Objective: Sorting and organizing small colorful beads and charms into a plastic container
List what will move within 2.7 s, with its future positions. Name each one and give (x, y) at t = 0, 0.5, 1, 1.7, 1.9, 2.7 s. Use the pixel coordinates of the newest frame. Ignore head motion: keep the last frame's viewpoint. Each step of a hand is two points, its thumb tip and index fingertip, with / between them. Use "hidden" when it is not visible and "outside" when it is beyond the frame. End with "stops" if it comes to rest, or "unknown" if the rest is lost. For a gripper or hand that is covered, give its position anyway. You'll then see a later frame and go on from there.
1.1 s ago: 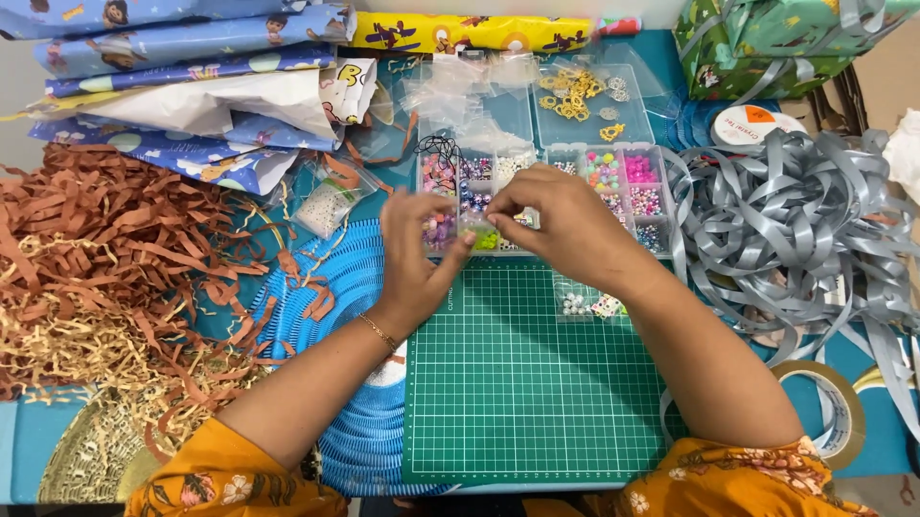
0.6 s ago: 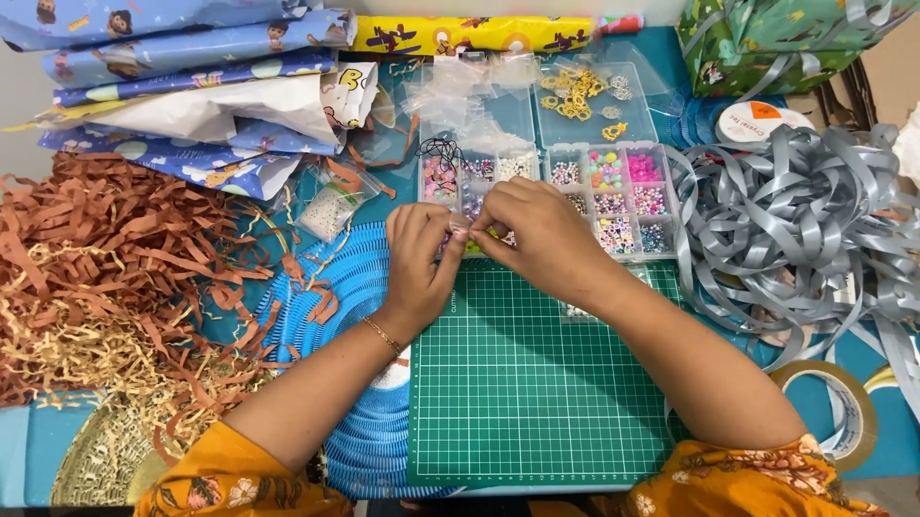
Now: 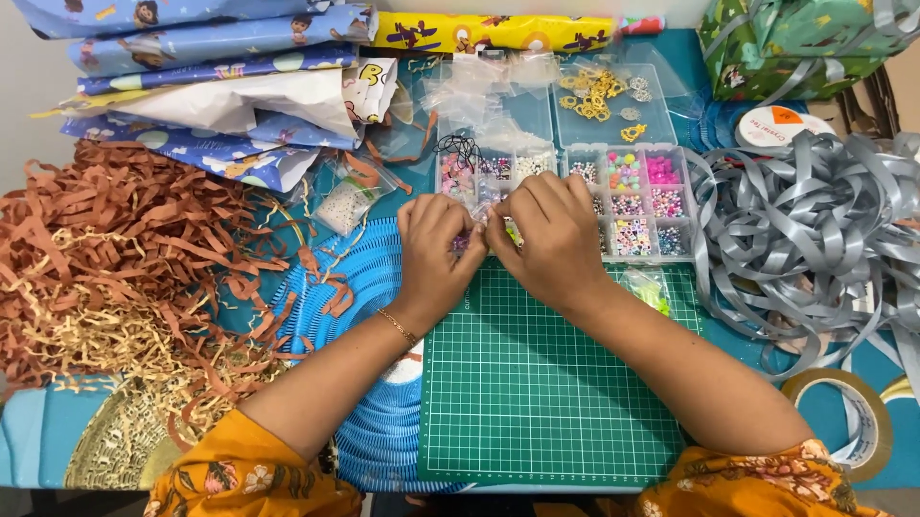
small clear zip bag: (477, 218) (474, 219) (477, 219) (479, 233) (488, 237) (488, 229)
left hand: (480, 226)/(467, 238) (497, 226)/(472, 194) (499, 230)/(480, 196) (501, 239)/(495, 207) (508, 251)/(504, 213) (503, 235)/(487, 200)
right hand: (491, 210)/(500, 219) (487, 226)/(491, 223) (493, 217)/(503, 220) (495, 245)/(492, 242) (523, 236)/(506, 236) (512, 225)/(495, 231)

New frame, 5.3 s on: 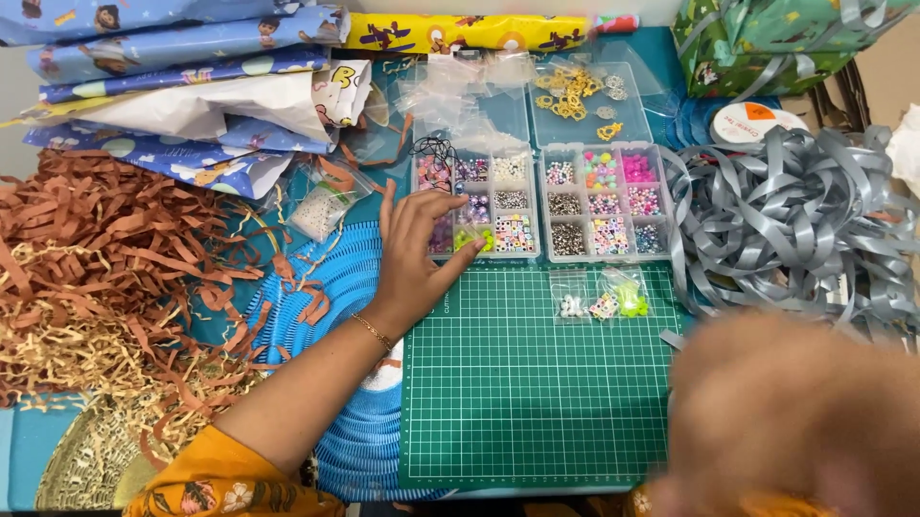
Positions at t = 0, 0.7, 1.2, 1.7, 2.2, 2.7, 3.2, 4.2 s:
right hand: outside/(897, 238) (615, 178)/(605, 170) (614, 175)/(608, 167) (603, 168)/(603, 164) (607, 173)/(605, 167) (632, 157)/(628, 148) (616, 171)/(609, 168) (499, 231)/(475, 209)

